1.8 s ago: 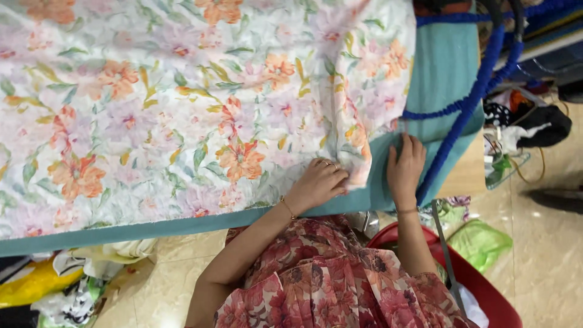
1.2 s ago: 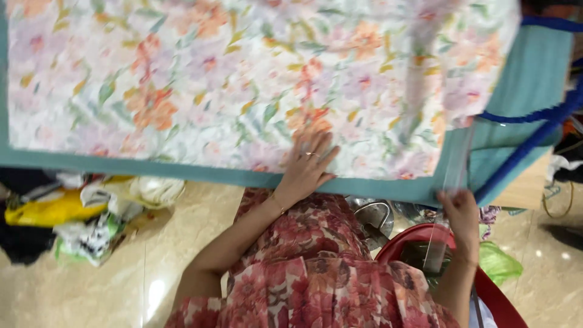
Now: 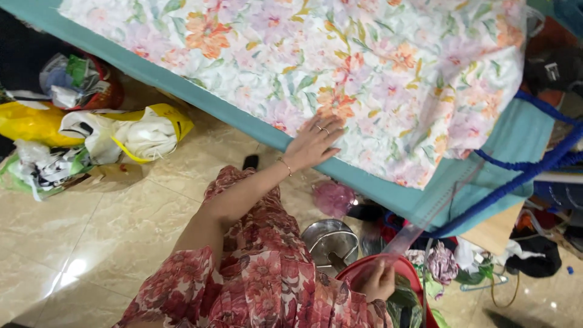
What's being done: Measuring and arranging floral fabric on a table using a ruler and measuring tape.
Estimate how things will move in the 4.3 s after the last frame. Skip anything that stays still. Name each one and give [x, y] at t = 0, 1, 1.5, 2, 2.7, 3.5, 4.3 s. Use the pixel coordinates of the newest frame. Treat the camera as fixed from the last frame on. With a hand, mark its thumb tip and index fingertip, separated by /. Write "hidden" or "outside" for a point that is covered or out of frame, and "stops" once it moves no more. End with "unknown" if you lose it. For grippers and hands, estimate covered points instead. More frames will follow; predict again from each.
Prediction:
long clear ruler with red markings: [426, 214] [360, 126] [421, 173] [454, 98] [427, 89] [339, 79] [364, 32]
left hand: [339, 151]/[343, 130] [341, 148]/[351, 123] [345, 152]/[352, 123] [348, 154]/[356, 125] [335, 134]/[329, 104] [264, 87]/[241, 58] [270, 53]/[261, 16]
right hand: [381, 262]/[379, 260] [395, 166]/[399, 156] [428, 187]/[432, 183] [464, 130]/[468, 127] [454, 125]/[456, 121] [384, 117]/[385, 111] [398, 56]/[398, 51]

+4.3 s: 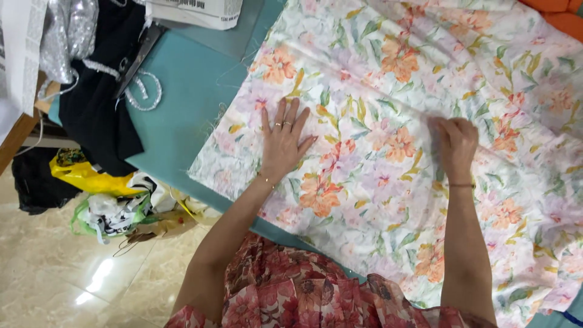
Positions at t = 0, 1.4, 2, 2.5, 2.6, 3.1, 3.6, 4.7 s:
white floral fabric: [414, 128] [391, 118] [398, 123] [401, 121] [403, 121] [403, 121] [402, 128] [394, 139]
long clear ruler with red markings: [401, 105] [393, 138] [383, 146] [382, 147] [385, 163] [421, 91] [421, 94] [460, 45]
left hand: [314, 138]/[306, 108] [254, 39]/[241, 34] [260, 25]/[247, 19] [261, 32]/[242, 12] [271, 54]/[252, 23] [288, 77]/[268, 44] [271, 4]/outside [313, 82]/[303, 46]
right hand: [439, 126]/[439, 122] [408, 189]/[410, 186] [402, 190]/[405, 187] [399, 187]/[403, 184] [398, 181]/[401, 176] [430, 104]/[430, 100] [438, 125]/[439, 124] [470, 62]/[471, 56]

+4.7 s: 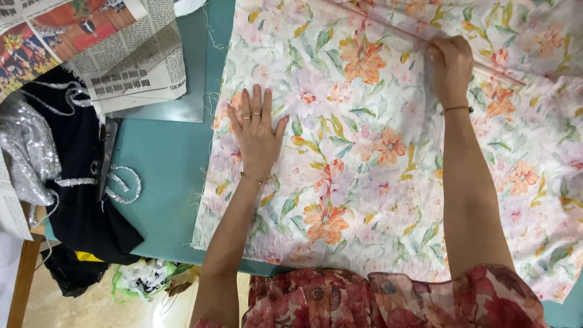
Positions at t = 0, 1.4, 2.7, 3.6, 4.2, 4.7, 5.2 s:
white floral fabric: [396, 128] [396, 128] [396, 128] [396, 128] [396, 128] [330, 156] [341, 168]
long clear ruler with red markings: [419, 39] [438, 146] [433, 261] [500, 287] [338, 200] [335, 195] [336, 194]
left hand: [286, 118]/[266, 90] [325, 255]/[317, 227] [343, 269]/[345, 255] [388, 283]/[398, 257] [374, 238]/[386, 251] [377, 235]/[391, 242] [379, 238]/[391, 243]
right hand: [435, 52]/[434, 46] [451, 165]/[452, 161] [451, 285]/[454, 282] [492, 324]/[489, 318] [527, 290]/[538, 294] [540, 290]/[542, 297] [531, 289]/[543, 295]

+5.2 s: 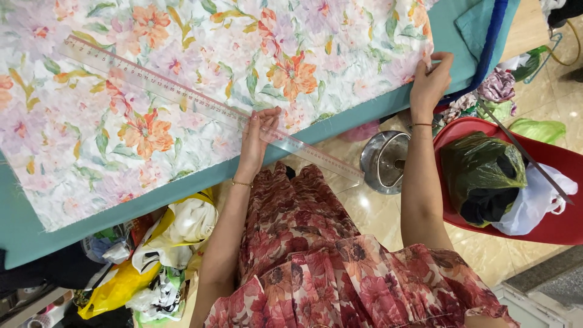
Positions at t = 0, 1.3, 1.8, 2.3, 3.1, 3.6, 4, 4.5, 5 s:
white floral fabric: [196, 82] [59, 76] [59, 76] [59, 76] [59, 76] outside outside outside outside
long clear ruler with red markings: [217, 109] [191, 83] [304, 116] [362, 98] [165, 49] [147, 18] stops
left hand: [254, 114]/[274, 112] [234, 116]/[253, 105] [264, 132]/[255, 100] [259, 134]/[249, 102] [236, 86]/[230, 72] outside outside outside outside
right hand: [423, 61]/[434, 58] [298, 157]/[294, 146] [346, 175]/[347, 163] [373, 193]/[377, 182] [236, 47]/[221, 28] outside outside outside outside

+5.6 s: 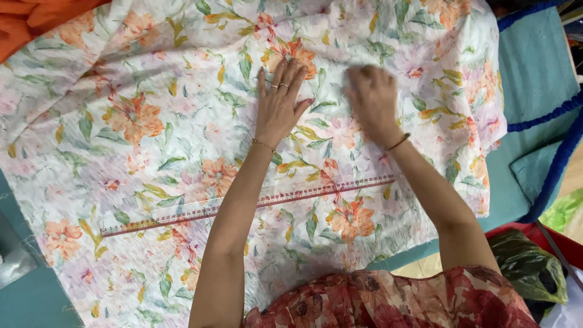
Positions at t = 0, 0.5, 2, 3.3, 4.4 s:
long clear ruler with red markings: [251, 203] [251, 203] [226, 222] [258, 223] [264, 219]
left hand: [313, 101]/[303, 67] [307, 131]/[292, 97] outside [197, 252]/[195, 242] [249, 230]/[246, 223]
right hand: [342, 91]/[348, 72] [343, 132]/[342, 120] [291, 213]/[295, 212] [324, 230]/[327, 230] [326, 249]/[330, 247]

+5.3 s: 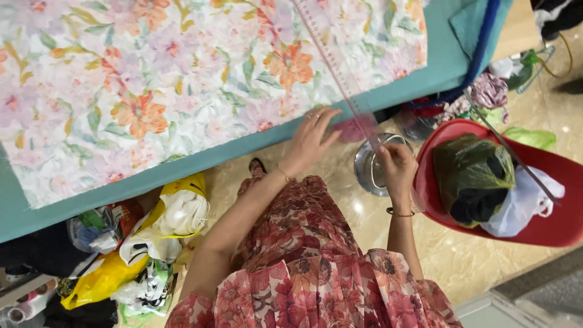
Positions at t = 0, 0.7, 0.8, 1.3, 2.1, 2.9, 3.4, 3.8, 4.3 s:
long clear ruler with red markings: [346, 96] [424, 99] [451, 99] [462, 98] [439, 71] [479, 63] [474, 84] [445, 73] [442, 70]
left hand: [338, 131]/[336, 111] [330, 147]/[328, 132] [333, 149]/[332, 133] [353, 143]/[346, 115] [360, 139]/[347, 114] stops
right hand: [382, 148]/[386, 148] [405, 148]/[426, 132] [429, 149]/[451, 136] [461, 117]/[466, 103] [447, 105]/[436, 93] [482, 100]/[486, 77] [482, 100]/[478, 81] [457, 90]/[454, 68] [444, 95]/[445, 66]

